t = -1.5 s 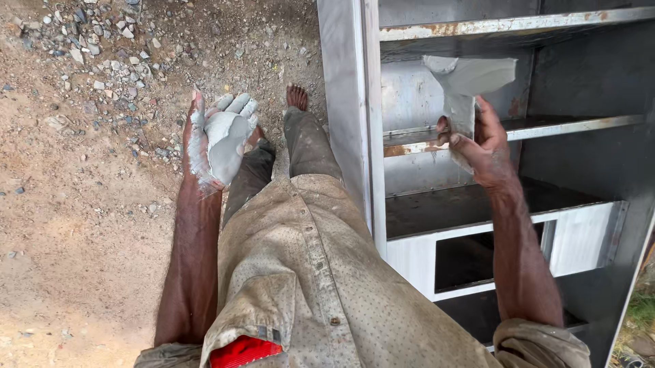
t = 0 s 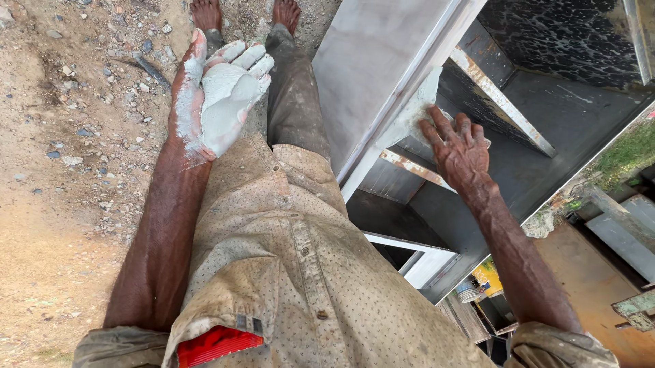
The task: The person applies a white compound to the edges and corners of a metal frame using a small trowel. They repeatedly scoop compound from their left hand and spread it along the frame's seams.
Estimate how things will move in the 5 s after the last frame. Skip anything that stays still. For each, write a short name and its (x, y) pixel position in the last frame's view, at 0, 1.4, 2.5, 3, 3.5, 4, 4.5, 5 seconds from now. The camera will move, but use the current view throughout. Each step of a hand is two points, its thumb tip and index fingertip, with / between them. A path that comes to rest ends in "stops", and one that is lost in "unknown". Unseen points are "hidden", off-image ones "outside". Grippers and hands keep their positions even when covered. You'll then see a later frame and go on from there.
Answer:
T-shaped putty trowel: (418, 112) (440, 94) (436, 85) (485, 69) (464, 67) (472, 55) (466, 56) (505, 41)
lump of white putty: (225, 102) (207, 105) (195, 100) (222, 102) (221, 107) (229, 106) (221, 105) (240, 100)
left hand: (186, 40)/(236, 45) (162, 41)/(217, 44) (141, 47)/(205, 40) (178, 38)/(232, 42) (177, 47)/(229, 48) (186, 46)/(236, 48) (177, 44)/(228, 46) (202, 42)/(250, 43)
right hand: (443, 146)/(423, 122) (462, 129)/(447, 98) (467, 112)/(447, 90) (497, 121)/(494, 79) (490, 104)/(474, 74) (507, 85)/(482, 56) (499, 82)/(476, 56) (526, 87)/(513, 50)

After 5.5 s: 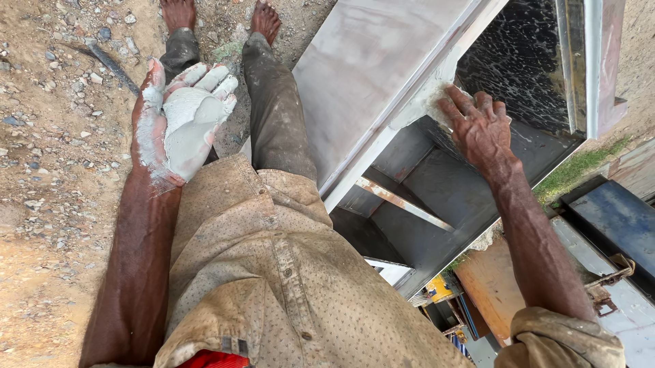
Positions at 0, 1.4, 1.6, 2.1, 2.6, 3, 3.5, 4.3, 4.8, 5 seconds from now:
T-shaped putty trowel: (433, 99) (282, 110) (393, 113) outside (481, 140) (430, 160) outside outside (319, 129) (276, 175)
lump of white putty: (189, 126) (264, 56) outside outside outside outside outside outside outside outside
left hand: (145, 68)/(201, 68) outside unknown
right hand: (459, 128)/(442, 102) (286, 176)/(309, 125) (359, 150)/(405, 95) outside (462, 151)/(467, 149) (429, 148)/(417, 163) outside outside (330, 91)/(315, 129) (282, 143)/(269, 177)

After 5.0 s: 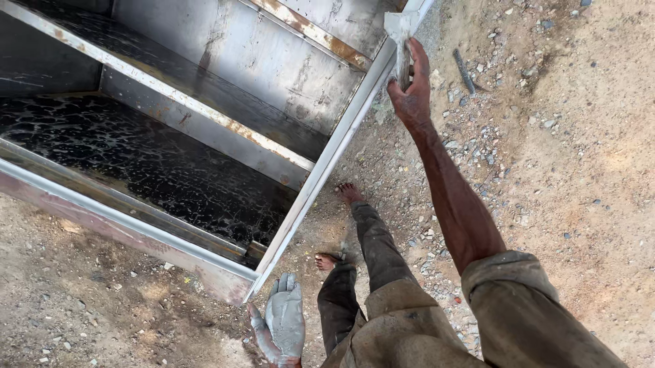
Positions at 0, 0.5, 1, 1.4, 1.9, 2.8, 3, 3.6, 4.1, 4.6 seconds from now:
T-shaped putty trowel: (401, 41) (407, 132) (363, 230) (333, 335) outside outside outside outside (324, 361) (322, 312)
lump of white putty: (287, 322) (313, 266) (318, 347) (318, 355) outside outside outside (362, 360) outside outside
left hand: (245, 305)/(276, 278) (261, 262)/(296, 218) (270, 367)/(279, 307) outside/(284, 322) outside outside outside outside outside outside
right hand: (392, 81)/(412, 42) (438, 169)/(407, 143) (400, 235)/(366, 226) (358, 331)/(330, 327) (343, 347)/outside outside outside (418, 345)/outside (360, 344)/(317, 359) (336, 296)/(320, 299)

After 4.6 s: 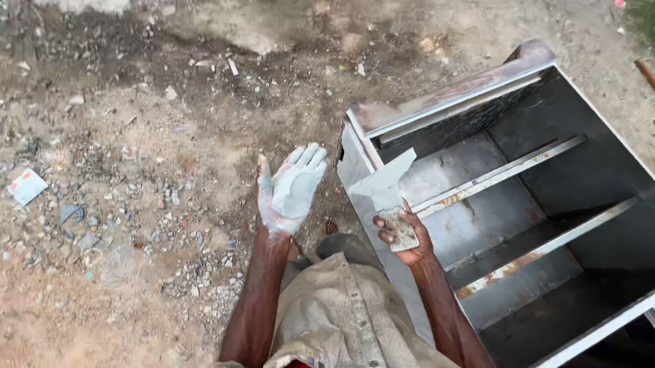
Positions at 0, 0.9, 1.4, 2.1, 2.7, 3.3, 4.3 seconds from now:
T-shaped putty trowel: (386, 192) (447, 190) (437, 186) (428, 204) (434, 192) (420, 199) (416, 177)
lump of white putty: (294, 190) (270, 246) (288, 259) (320, 293) (324, 293) (317, 305) (318, 302)
left hand: (260, 163)/(303, 150) (246, 220)/(268, 222) (261, 238)/(283, 228) (289, 285)/(307, 267) (294, 288)/(309, 269) (287, 305)/(302, 282) (287, 301)/(304, 278)
right hand: (399, 211)/(391, 196) (450, 218)/(445, 192) (475, 198)/(442, 186) (459, 200)/(435, 203) (469, 190)/(440, 193) (453, 189)/(426, 196) (451, 172)/(422, 176)

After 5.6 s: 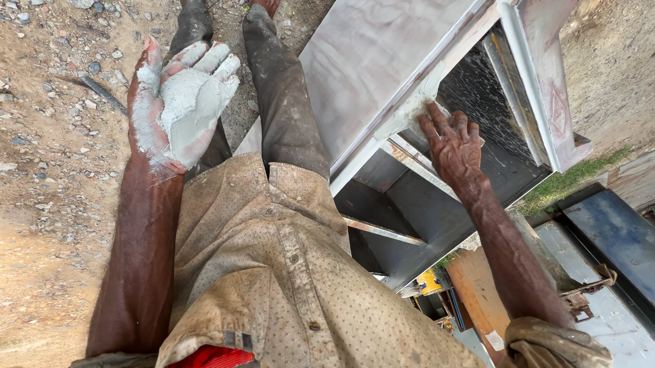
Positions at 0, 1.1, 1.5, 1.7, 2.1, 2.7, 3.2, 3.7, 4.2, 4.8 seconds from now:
T-shaped putty trowel: (413, 110) (440, 109) (435, 92) (452, 106) (443, 91) (445, 98) (445, 99) (436, 99) (483, 109) (295, 122)
lump of white putty: (190, 110) (219, 122) (229, 118) (221, 117) (218, 117) (222, 119) (222, 119) (213, 119) (259, 114) (290, 44)
left hand: (139, 52)/(200, 46) (177, 59)/(229, 61) (194, 56)/(245, 59) (177, 53)/(232, 54) (175, 57)/(228, 56) (177, 57)/(230, 57) (176, 60)/(229, 57) (165, 64)/(220, 59) (229, 56)/(272, 56) outside
right hand: (438, 140)/(423, 119) (457, 136)/(448, 111) (455, 134)/(445, 104) (470, 140)/(457, 111) (469, 123)/(454, 97) (473, 132)/(454, 107) (467, 132)/(452, 107) (462, 132)/(446, 106) (479, 151)/(485, 114) (299, 198)/(321, 151)

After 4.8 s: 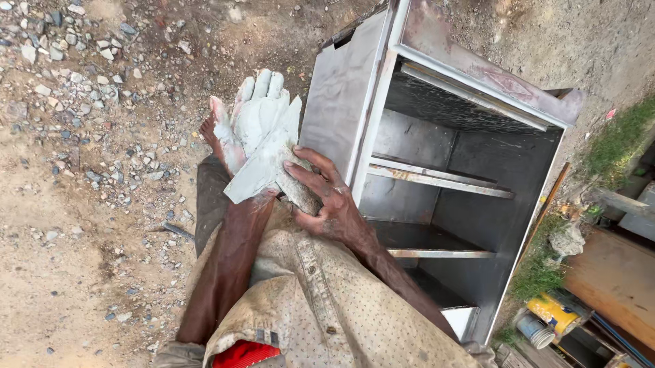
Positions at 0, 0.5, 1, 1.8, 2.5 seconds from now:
T-shaped putty trowel: (276, 162) (408, 113) (435, 156) (356, 15) (348, 70)
lump of white putty: (258, 125) (282, 84) outside outside outside
left hand: (212, 103)/(257, 76) (234, 7)/(314, 14) outside outside outside
right hand: (303, 211)/(294, 169) (405, 157)/(392, 117) (420, 159)/(426, 163) outside/(354, 16) (346, 34)/(346, 71)

